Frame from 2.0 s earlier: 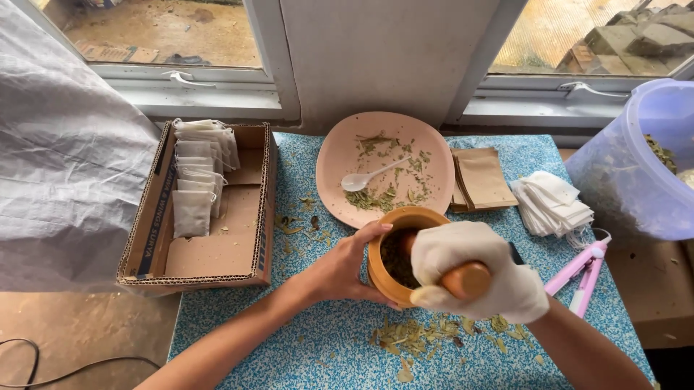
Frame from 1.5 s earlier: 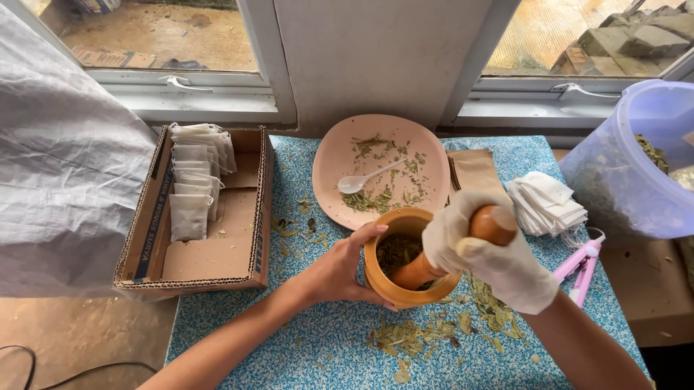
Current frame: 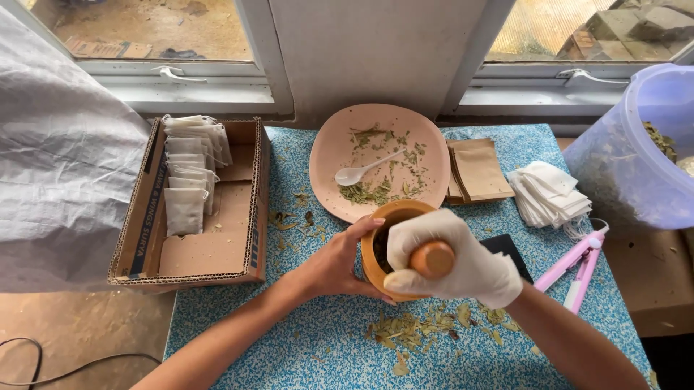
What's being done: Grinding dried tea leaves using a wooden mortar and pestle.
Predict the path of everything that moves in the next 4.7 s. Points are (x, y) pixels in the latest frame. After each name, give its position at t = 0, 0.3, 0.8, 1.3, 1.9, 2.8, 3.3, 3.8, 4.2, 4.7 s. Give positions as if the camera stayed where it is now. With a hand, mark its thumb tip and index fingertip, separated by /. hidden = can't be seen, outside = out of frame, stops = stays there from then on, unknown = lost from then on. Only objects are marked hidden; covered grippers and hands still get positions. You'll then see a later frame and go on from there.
wooden pestle: (423, 255) (442, 234) (428, 252) (437, 262) (424, 233) (432, 234) (429, 250) (443, 233) (439, 253) (449, 253)
right hand: (382, 277)/(404, 278) (439, 212)/(448, 223) (392, 282)/(421, 272) (397, 291)/(419, 288) (389, 236)/(401, 240) (392, 242)/(413, 243) (384, 265)/(405, 269) (424, 214)/(435, 228) (390, 270)/(410, 276) (426, 278)/(442, 275)

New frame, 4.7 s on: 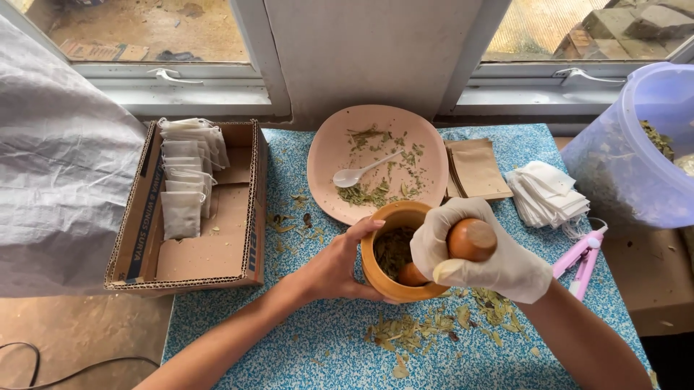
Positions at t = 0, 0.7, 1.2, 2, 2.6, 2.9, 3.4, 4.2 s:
wooden pestle: (447, 255) (428, 243) (415, 240) (422, 245) (427, 250) (435, 237) (426, 250) (430, 236)
right hand: (425, 279)/(441, 276) (385, 262)/(409, 261) (380, 244)/(395, 246) (393, 269)/(411, 260) (384, 274)/(410, 271) (418, 243)/(430, 244) (388, 270)/(407, 271) (401, 235)/(405, 241)

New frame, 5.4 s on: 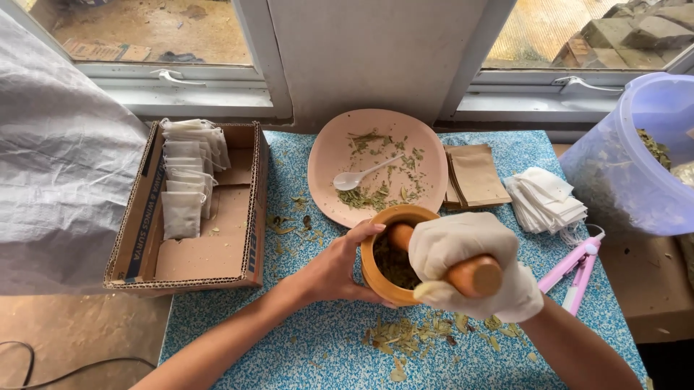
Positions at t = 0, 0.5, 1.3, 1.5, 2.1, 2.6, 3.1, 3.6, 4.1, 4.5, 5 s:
wooden pestle: (440, 259) (436, 237) (424, 258) (421, 254) (427, 237) (438, 261) (422, 272) (435, 252) (423, 261) (426, 268) (435, 257)
right hand: (402, 289)/(434, 290) (432, 218)/(444, 227) (378, 283)/(408, 282) (374, 268)/(399, 271) (398, 246)/(413, 246) (414, 285)/(426, 283) (385, 311)/(409, 298) (398, 275)/(407, 269) (386, 297)/(404, 290) (406, 310)/(419, 287) (395, 281)/(425, 284)

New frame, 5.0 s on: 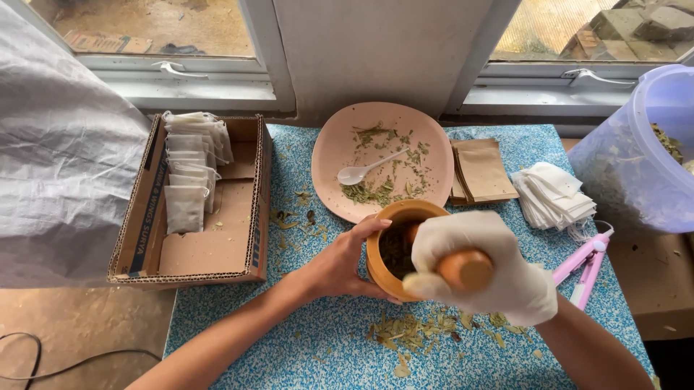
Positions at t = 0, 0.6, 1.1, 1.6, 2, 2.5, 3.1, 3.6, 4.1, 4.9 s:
wooden pestle: (444, 255) (431, 234) (441, 238) (438, 261) (445, 234) (436, 258) (438, 259) (431, 256) (438, 240) (434, 256)
right hand: (402, 279)/(433, 282) (393, 238)/(407, 238) (418, 219)/(429, 237) (409, 297)/(435, 287) (429, 207)/(431, 221) (388, 287)/(417, 280) (400, 296)/(417, 288) (388, 272)/(414, 275) (397, 260)/(417, 254) (395, 286)/(422, 281)

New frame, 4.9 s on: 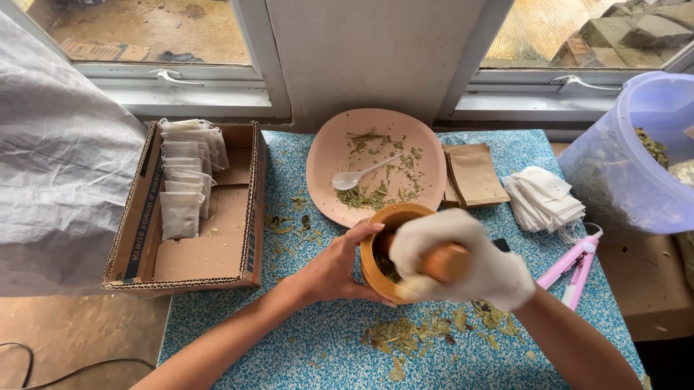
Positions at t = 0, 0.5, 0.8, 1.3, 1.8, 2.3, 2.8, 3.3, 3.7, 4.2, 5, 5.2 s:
wooden pestle: (424, 255) (427, 242) (435, 256) (423, 252) (421, 252) (415, 251) (417, 246) (424, 258) (416, 239) (422, 261) (419, 247) (415, 273)
right hand: (386, 284)/(412, 279) (387, 262)/(407, 258) (408, 288)/(427, 277) (390, 281)/(412, 268) (384, 271)/(398, 268) (373, 270)/(392, 263) (376, 265)/(394, 258) (375, 276)/(399, 273) (382, 231)/(391, 242) (374, 282)/(400, 280) (382, 269)/(400, 261) (385, 336)/(402, 302)

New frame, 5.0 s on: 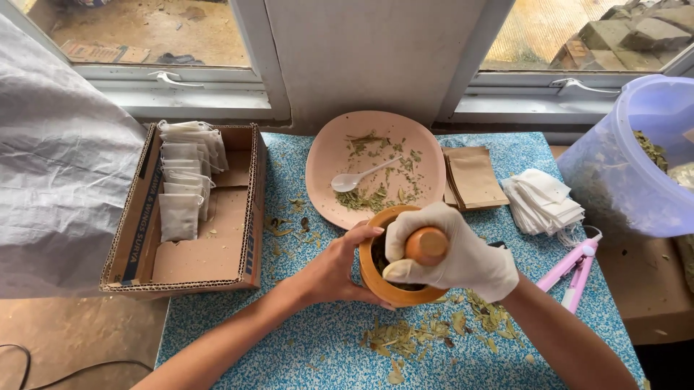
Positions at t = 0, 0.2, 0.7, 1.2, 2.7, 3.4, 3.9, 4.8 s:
wooden pestle: (419, 248) (414, 275) (440, 277) (425, 262) (418, 252) (422, 244) (417, 239) (415, 246)
right hand: (381, 270)/(399, 262) (384, 338)/(401, 303) (394, 303)/(425, 299) (377, 285)/(406, 279) (378, 269)/(397, 263) (383, 261)/(399, 256) (379, 241)/(399, 244) (382, 253)/(401, 252)

